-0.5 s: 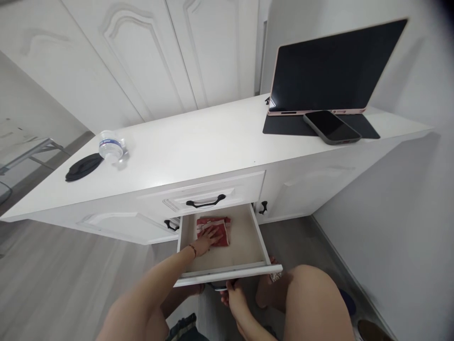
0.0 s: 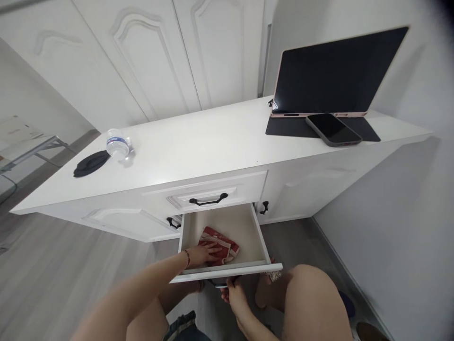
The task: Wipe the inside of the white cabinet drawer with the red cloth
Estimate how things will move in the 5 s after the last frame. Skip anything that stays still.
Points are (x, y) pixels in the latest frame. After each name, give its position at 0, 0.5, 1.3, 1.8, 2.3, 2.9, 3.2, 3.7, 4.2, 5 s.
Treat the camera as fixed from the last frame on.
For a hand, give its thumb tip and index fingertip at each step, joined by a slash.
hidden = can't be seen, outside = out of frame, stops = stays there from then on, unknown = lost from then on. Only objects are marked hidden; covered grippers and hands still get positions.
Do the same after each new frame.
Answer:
red patterned cloth: (219, 246) (208, 246) (210, 226) (211, 215) (225, 223) (225, 254) (205, 250) (217, 224) (255, 254) (206, 259)
white drawer with black handle: (224, 260) (224, 261) (223, 261) (224, 260) (224, 262) (224, 261) (221, 258) (221, 250) (217, 255) (220, 249)
left hand: (207, 261)/(221, 262) (204, 262)/(209, 261) unknown
right hand: (223, 274)/(225, 282) (225, 275)/(226, 282) (223, 271)/(227, 283) (224, 270)/(227, 280) (223, 272)/(227, 280) (226, 275)/(226, 280) (227, 271)/(225, 274) (225, 260)/(223, 263) (237, 250)/(232, 237) (220, 272)/(221, 271)

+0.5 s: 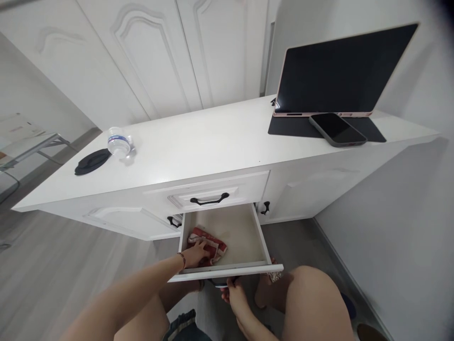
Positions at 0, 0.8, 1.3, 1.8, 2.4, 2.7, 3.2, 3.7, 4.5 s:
red patterned cloth: (209, 245) (211, 225) (212, 215) (226, 223) (225, 253) (205, 250) (218, 224) (255, 254) (206, 259)
white drawer with black handle: (224, 260) (223, 261) (224, 260) (224, 262) (224, 261) (221, 258) (221, 250) (217, 255) (220, 249)
right hand: (225, 275)/(226, 282) (223, 271)/(227, 283) (224, 270)/(227, 280) (223, 272)/(227, 280) (226, 275)/(226, 280) (227, 271)/(225, 274) (225, 260)/(223, 263) (237, 250)/(232, 237) (220, 272)/(221, 271)

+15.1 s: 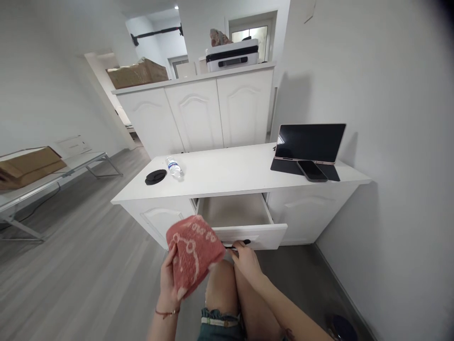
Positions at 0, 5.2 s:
red patterned cloth: (194, 253) (235, 206)
left hand: (177, 248)/(181, 240) (233, 214)/(240, 209)
right hand: (231, 249)/(231, 249) (236, 266)/(230, 261)

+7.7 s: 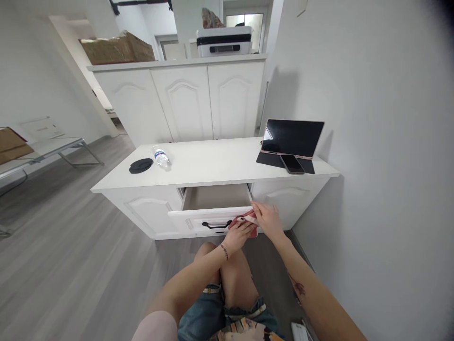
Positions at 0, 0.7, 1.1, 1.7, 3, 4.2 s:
red patterned cloth: (245, 224) (199, 214) (183, 229) (223, 231) (207, 219) (160, 275)
white drawer with black handle: (216, 215) (217, 213) (217, 214) (217, 213) (218, 213) (218, 201)
left hand: (250, 235)/(257, 227) (200, 231)/(209, 220) (200, 232)/(191, 221) (232, 222)/(233, 223) (189, 221)/(200, 214) (155, 279)/(157, 272)
right hand: (255, 206)/(251, 205) (254, 204)/(249, 206) (254, 206)/(248, 206) (254, 206)/(248, 205) (252, 206)/(248, 205) (214, 210)/(212, 209)

